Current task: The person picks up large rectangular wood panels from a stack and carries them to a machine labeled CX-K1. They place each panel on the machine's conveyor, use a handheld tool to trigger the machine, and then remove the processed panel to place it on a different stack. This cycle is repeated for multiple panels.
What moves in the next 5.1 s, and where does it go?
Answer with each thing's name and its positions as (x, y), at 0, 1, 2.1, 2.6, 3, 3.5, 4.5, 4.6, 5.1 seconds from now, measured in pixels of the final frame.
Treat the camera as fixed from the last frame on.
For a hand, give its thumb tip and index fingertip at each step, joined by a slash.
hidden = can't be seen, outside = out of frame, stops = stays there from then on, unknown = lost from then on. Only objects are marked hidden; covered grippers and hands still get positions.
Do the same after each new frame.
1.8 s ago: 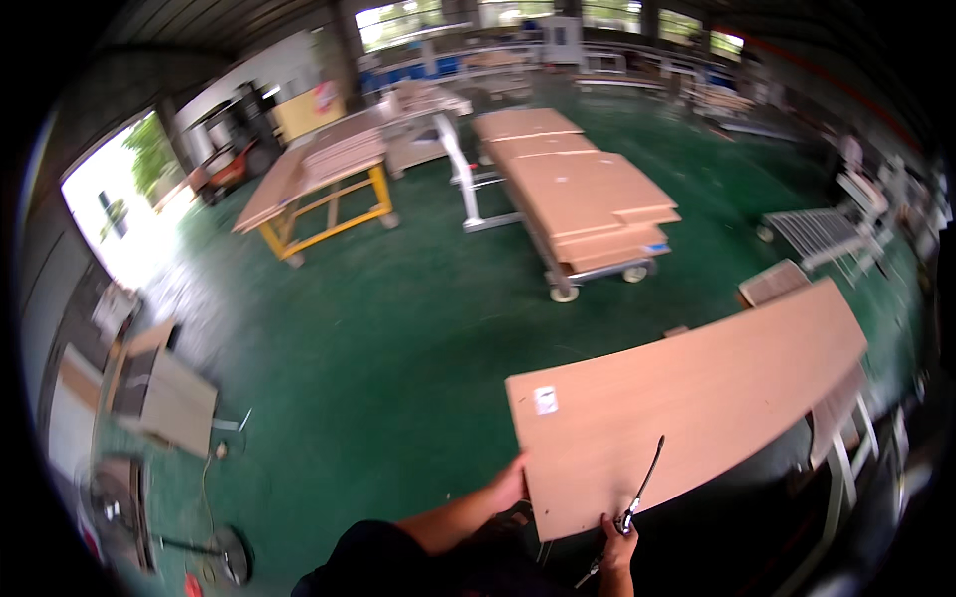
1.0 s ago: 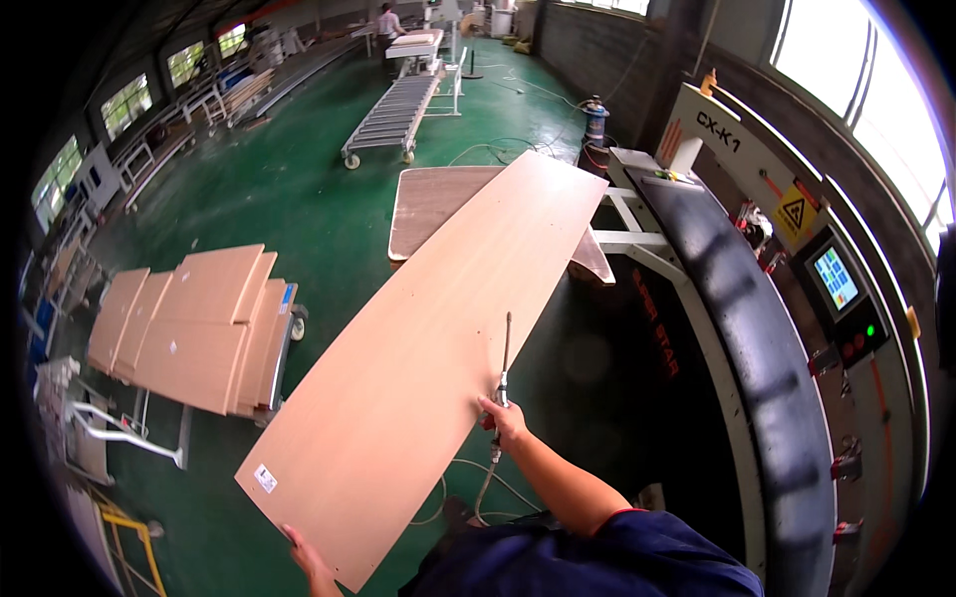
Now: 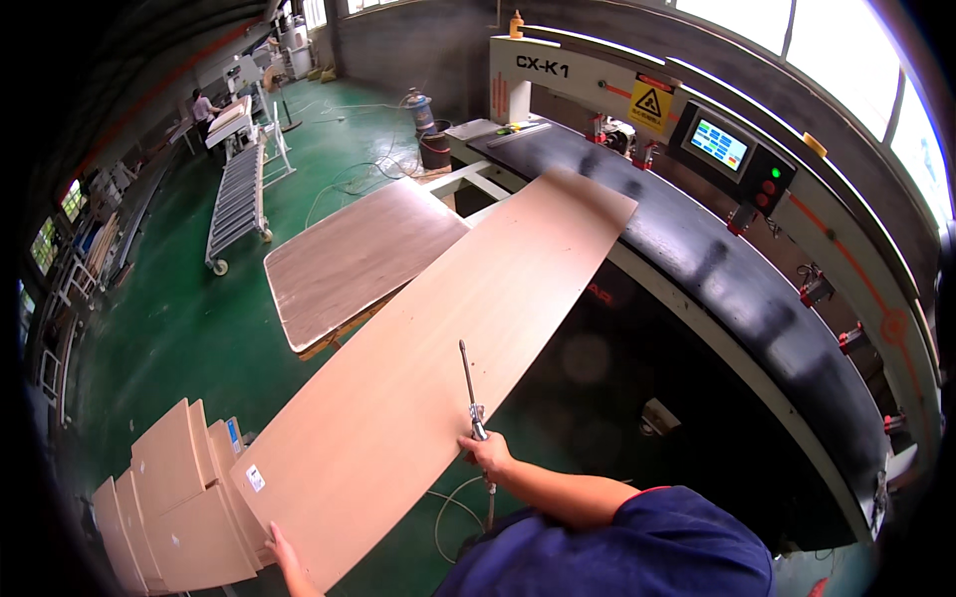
long light wood panel: (441, 358) (505, 245) (492, 219) (495, 217) (492, 217) (471, 224) (492, 206) (500, 204) (518, 194)
air blow gun with hose: (476, 419) (505, 316) (502, 272) (499, 273) (501, 272) (518, 273) (593, 140) (595, 133) (596, 114)
left hand: (271, 524)/(273, 535) (304, 405)/(297, 426) (297, 349)/(284, 366) (300, 349)/(290, 369) (299, 355)/(284, 373) (311, 347)/(291, 359) (439, 269)/(417, 251) (469, 259)/(449, 237) (478, 254)/(458, 230)
right hand: (458, 437)/(470, 445) (495, 330)/(504, 338) (494, 286)/(521, 280) (493, 286)/(522, 280) (493, 284)/(522, 277) (508, 282)/(526, 279) (583, 140)/(587, 151) (585, 134)/(588, 144) (588, 115)/(589, 124)

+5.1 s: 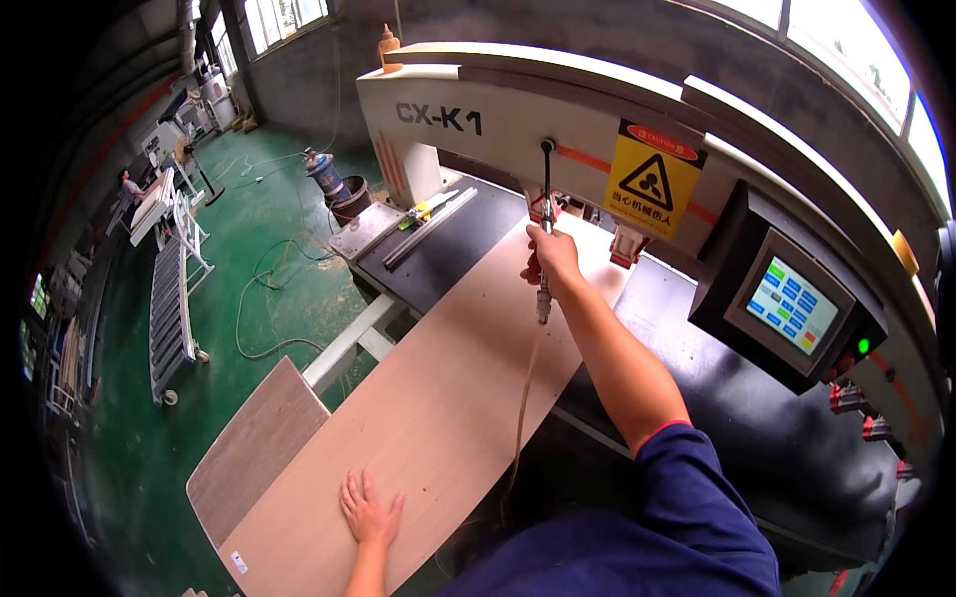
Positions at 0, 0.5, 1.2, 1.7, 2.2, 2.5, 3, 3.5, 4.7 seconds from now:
air blow gun with hose: (547, 221) (546, 228) (604, 395) (680, 472) (746, 592) (778, 596) (605, 592) (640, 584) (639, 585)
left hand: (400, 500)/(363, 474) (399, 501)/(361, 474) (395, 501)/(360, 475) (386, 495)/(358, 470) (390, 486)/(362, 462) (385, 474)/(362, 454) (386, 485)/(358, 465) (388, 486)/(360, 465) unknown
right hand: (532, 228)/(535, 244) (528, 234)/(529, 251) (594, 384)/(593, 400) (676, 459)/(668, 473) (749, 578)/(737, 589) (782, 579)/(772, 590) outside (625, 589)/outside (625, 591)/outside

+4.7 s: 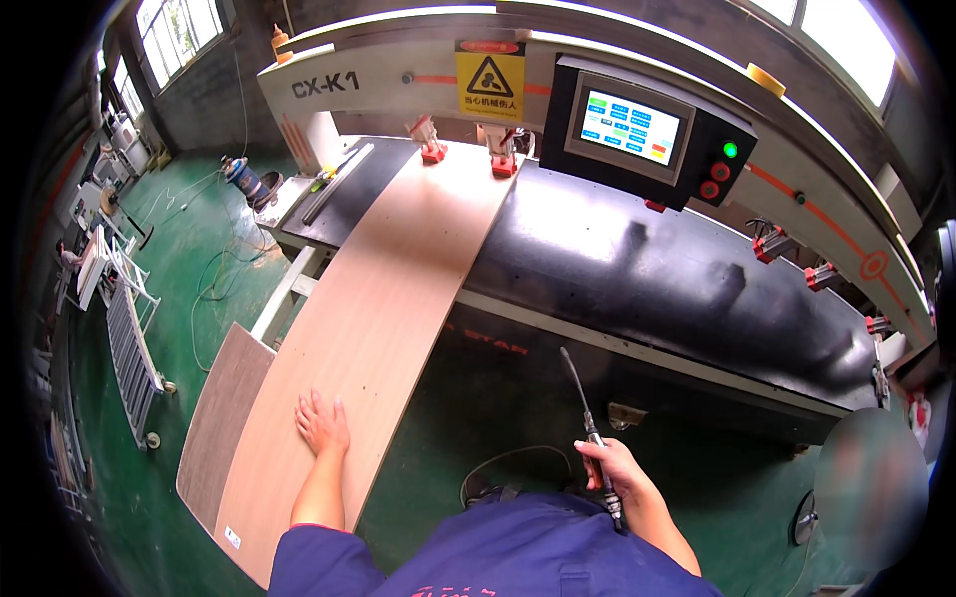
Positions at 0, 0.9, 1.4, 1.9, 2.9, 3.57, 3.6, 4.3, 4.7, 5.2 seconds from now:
long light wood panel: (356, 328) (356, 328) (356, 328) (356, 328) (356, 328) (356, 328) (356, 328) (346, 378) (365, 418) (363, 501)
air blow gun with hose: (593, 436) (590, 432) (585, 429) (580, 428) (574, 430) (543, 385) (542, 380) (527, 323) (513, 311) (404, 294)
right hand: (579, 444)/(591, 459) (577, 442)/(588, 456) (572, 440)/(583, 455) (566, 439)/(577, 453) (561, 439)/(574, 454) (531, 392)/(539, 412) (531, 388)/(539, 407) (520, 335)/(537, 348) (505, 325)/(520, 335) (397, 310)/(403, 308)

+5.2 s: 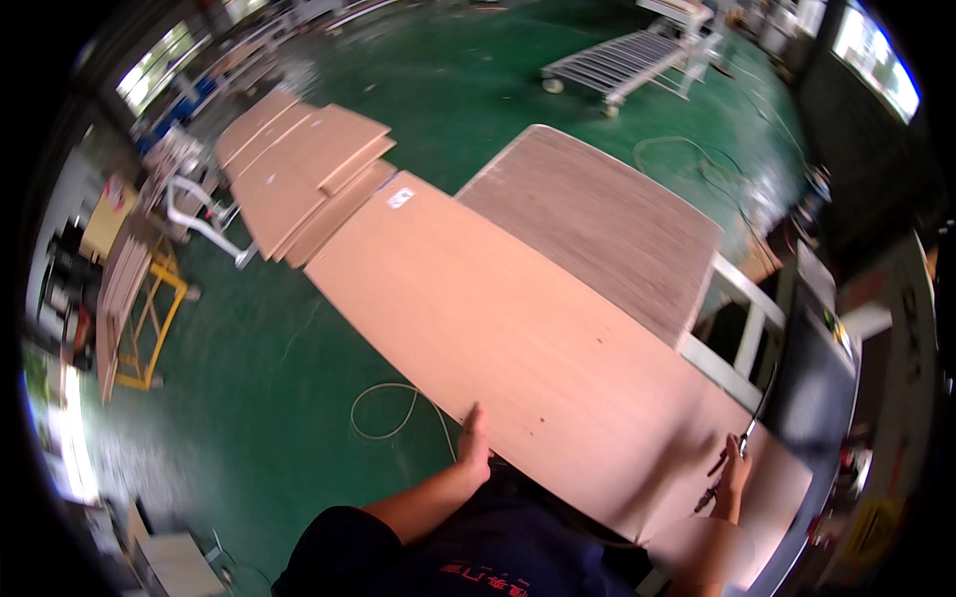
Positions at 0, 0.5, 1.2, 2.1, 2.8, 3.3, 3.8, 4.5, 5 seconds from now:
long light wood panel: (545, 366) (528, 345) (445, 385) (262, 470) (181, 497) (144, 468) (115, 431) (95, 406) (87, 383)
air blow gun with hose: (742, 445) (740, 398) (694, 396) (371, 351) (172, 383) (144, 373) (124, 346) (103, 368) (93, 361)
left hand: (478, 407)/(485, 407) (482, 408)/(487, 406) (395, 447)/(414, 442) (279, 523)/(304, 516) (217, 542)/(228, 530) (179, 515)/(190, 505) (136, 472)/(145, 465) (102, 430)/(111, 431) (89, 401)/(96, 403)
right hand: (730, 437)/(729, 440) (730, 394)/(725, 398) (685, 395)/(681, 399) (367, 363)/(379, 366) (175, 393)/(178, 389) (145, 381)/(148, 376) (125, 352)/(125, 350) (104, 368)/(105, 370) (93, 363)/(95, 364)

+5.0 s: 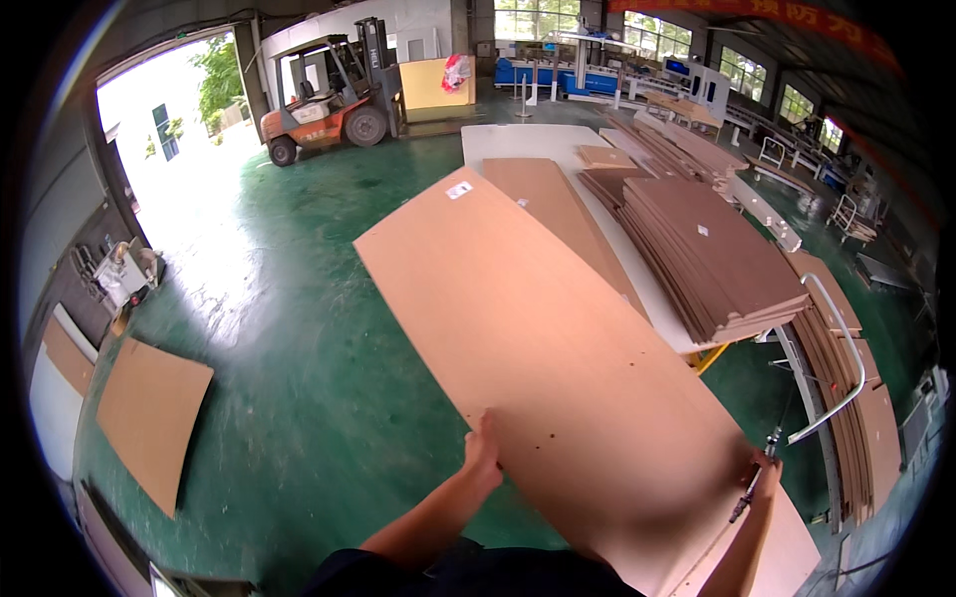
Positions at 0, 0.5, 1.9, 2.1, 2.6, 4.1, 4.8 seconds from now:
long light wood panel: (575, 391) (551, 318) (541, 207) (567, 263) stops
air blow gun with hose: (768, 451) (698, 417) (578, 288) (563, 285) (535, 415) outside hidden
left hand: (486, 412)/(492, 425) (464, 296)/(475, 311) (514, 235)/(516, 224) (509, 263)/(522, 242) (514, 271)/(525, 253) unknown
right hand: (760, 451)/(760, 457) (689, 415)/(682, 430) (566, 290)/(564, 296) (550, 283)/(565, 289) (531, 401)/(526, 402) outside unknown

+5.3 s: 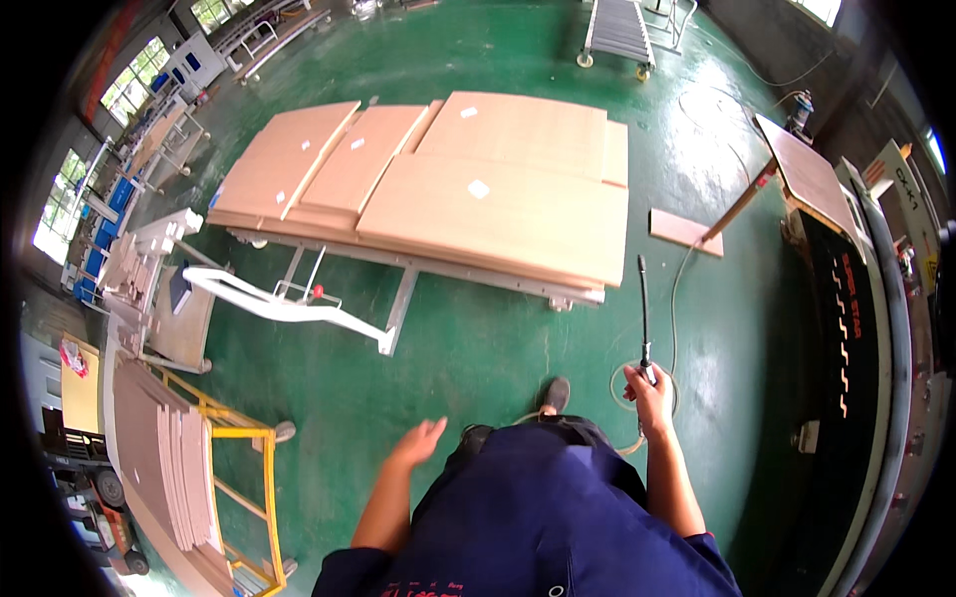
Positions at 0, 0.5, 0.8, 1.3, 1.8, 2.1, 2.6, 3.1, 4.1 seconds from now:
air blow gun with hose: (647, 367) (636, 287) (646, 274) (643, 261) (642, 267) (654, 263) (722, 260) (780, 298) hidden
shorter light wood panel: (490, 212) (490, 212) (490, 212) (489, 201) (501, 209) (500, 195) (513, 189) (582, 245) (445, 287)
left hand: (442, 423)/(435, 436) (444, 350)/(438, 356) (411, 237)/(398, 238) (379, 209)/(366, 210) (377, 205)/(369, 215) (373, 191)/(366, 205) (312, 202)/(324, 204) (291, 249)/(304, 251) (268, 321)/(281, 310)
right hand: (628, 368)/(633, 379) (624, 288)/(628, 296) (631, 281)/(633, 284) (630, 268)/(634, 268) (627, 272)/(634, 270) (636, 268)/(643, 266) (692, 267)/(703, 264) (752, 277)/(754, 275) (726, 288)/(721, 280)

